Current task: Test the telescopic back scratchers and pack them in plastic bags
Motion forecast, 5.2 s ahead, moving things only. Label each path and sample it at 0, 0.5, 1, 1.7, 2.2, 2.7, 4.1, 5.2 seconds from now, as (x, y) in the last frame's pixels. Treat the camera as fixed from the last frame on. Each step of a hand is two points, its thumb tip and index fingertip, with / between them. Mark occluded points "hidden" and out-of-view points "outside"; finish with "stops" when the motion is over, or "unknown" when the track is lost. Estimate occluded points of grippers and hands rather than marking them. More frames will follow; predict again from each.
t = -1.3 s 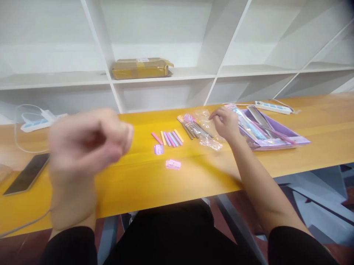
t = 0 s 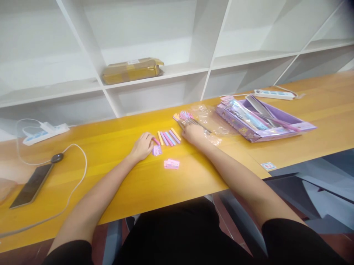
purple-claw telescopic back scratcher: (186, 126) (182, 124) (168, 132) (166, 130) (164, 129) (179, 130) (180, 132) (175, 135)
purple handle grip: (174, 136) (174, 136) (165, 140) (150, 147) (153, 151) (158, 152) (158, 153) (157, 155)
left hand: (157, 144)/(155, 137) (157, 144)/(155, 137) (158, 144)/(156, 137) (154, 153)/(156, 153) (151, 152)/(153, 157) (157, 155)/(161, 146) (156, 156)/(159, 150) (157, 158)/(159, 153)
right hand: (182, 135)/(185, 129) (180, 136)/(184, 130) (174, 140)/(177, 135) unknown

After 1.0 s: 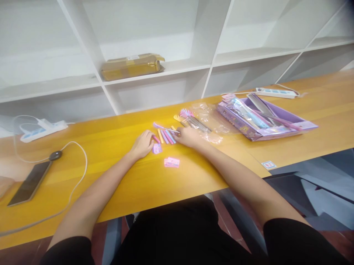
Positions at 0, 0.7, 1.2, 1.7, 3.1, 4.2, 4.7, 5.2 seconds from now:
purple-claw telescopic back scratcher: (168, 130) (166, 128) (164, 127) (179, 128) (180, 130) (176, 133) (177, 138) (175, 140)
purple handle grip: (165, 138) (150, 145) (152, 150) (158, 150) (157, 152) (157, 154) (157, 156) (154, 158)
left hand: (157, 142)/(155, 135) (154, 152)/(155, 151) (151, 150)/(153, 155) (157, 153)/(160, 144) (156, 154)/(159, 148) (157, 156)/(159, 151) (157, 159)/(161, 152) (155, 161)/(159, 154)

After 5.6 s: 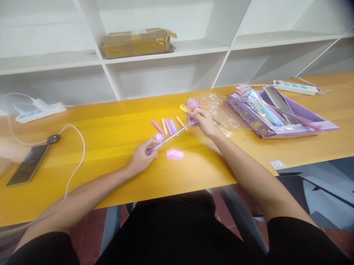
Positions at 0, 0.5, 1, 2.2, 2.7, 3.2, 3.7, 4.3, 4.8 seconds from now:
purple-claw telescopic back scratcher: (178, 132) (174, 137) (172, 139) (174, 139) (173, 140) (176, 139) (173, 141) (165, 141) (165, 140)
purple handle grip: (155, 149) (155, 150) (155, 151) (154, 151) (153, 151) (155, 150) (155, 147) (148, 145) (129, 141)
left hand: (156, 152)/(160, 145) (155, 154)/(160, 147) (155, 154)/(160, 147) (155, 152)/(161, 146) (154, 152)/(162, 147) (155, 151)/(162, 145) (156, 148)/(160, 145) (150, 145)/(153, 144) (146, 149)/(143, 142)
right hand: (188, 112)/(196, 119) (178, 123)/(189, 128) (176, 124)/(184, 129) (181, 121)/(186, 129) (182, 129)/(186, 133) (183, 128)/(187, 133) (177, 127)/(185, 138) (167, 141)/(169, 143) (174, 138)/(175, 140)

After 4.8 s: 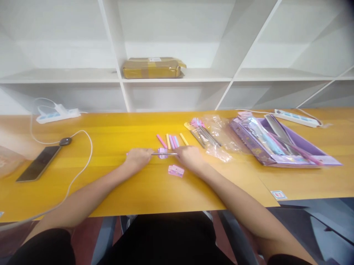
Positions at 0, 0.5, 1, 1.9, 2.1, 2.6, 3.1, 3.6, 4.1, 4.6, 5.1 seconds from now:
purple-claw telescopic back scratcher: (169, 154) (169, 143) (170, 139) (175, 136) (177, 138) (175, 136) (175, 139) (176, 145) (170, 155) (172, 156) (172, 158)
purple handle grip: (135, 151) (118, 146) (102, 140) (107, 137) (109, 138) (109, 137) (117, 140) (138, 149) (152, 156) (152, 158) (152, 161)
left hand: (149, 160)/(147, 153) (126, 150)/(122, 145) (104, 138)/(103, 141) (110, 135)/(103, 143) (114, 136)/(106, 141) (113, 135)/(111, 138) (122, 139)/(120, 141) (141, 147)/(140, 148) (156, 156)/(155, 155) (155, 161)/(155, 157) (155, 163)/(155, 160)
right hand: (177, 153)/(178, 156) (206, 139)/(206, 145) (223, 135)/(226, 143) (230, 133)/(236, 139) (231, 133)/(237, 139) (230, 134)/(236, 139) (220, 135)/(227, 141) (201, 139)/(205, 145) (174, 154)/(176, 157) (176, 157)/(178, 158) (177, 157)/(178, 159)

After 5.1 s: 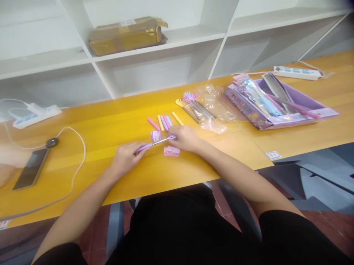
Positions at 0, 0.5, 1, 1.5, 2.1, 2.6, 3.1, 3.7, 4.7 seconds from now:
purple-claw telescopic back scratcher: (165, 140) (166, 141) (166, 142) (164, 141) (163, 118) (170, 110) (175, 113) (171, 114) (170, 114)
purple handle grip: (144, 147) (145, 150) (145, 150) (144, 145) (113, 127) (91, 124) (102, 128) (94, 129) (96, 130)
left hand: (148, 148)/(148, 145) (149, 150)/(148, 149) (149, 150)/(147, 150) (145, 148)/(146, 146) (111, 128)/(111, 129) (90, 123)/(91, 128) (103, 126)/(104, 130) (101, 127)/(94, 133) (104, 128)/(99, 132)
right hand: (170, 139)/(172, 140) (170, 140)/(171, 141) (169, 141)/(171, 142) (170, 140)/(169, 143) (196, 113)/(202, 117) (235, 96)/(241, 100) (231, 100)/(237, 101) (231, 101)/(235, 102) (227, 101)/(231, 102)

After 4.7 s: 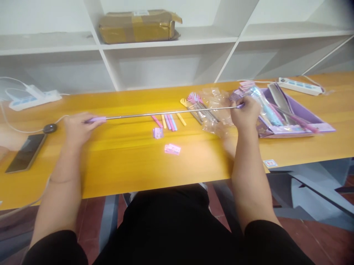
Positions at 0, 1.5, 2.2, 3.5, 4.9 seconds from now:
purple-claw telescopic back scratcher: (175, 112) (163, 137) (164, 137) stops
purple handle grip: (97, 119) (146, 140) (141, 139) (140, 139) (145, 142)
left hand: (107, 118)/(100, 122) (149, 139)/(142, 140) (137, 139)/(141, 135) (135, 142)/(137, 139) (146, 142)/(145, 144)
right hand: (232, 105)/(236, 106) (165, 139)/(166, 138) (169, 138)/(168, 139) (169, 140)/(167, 140) (170, 140)/(171, 142)

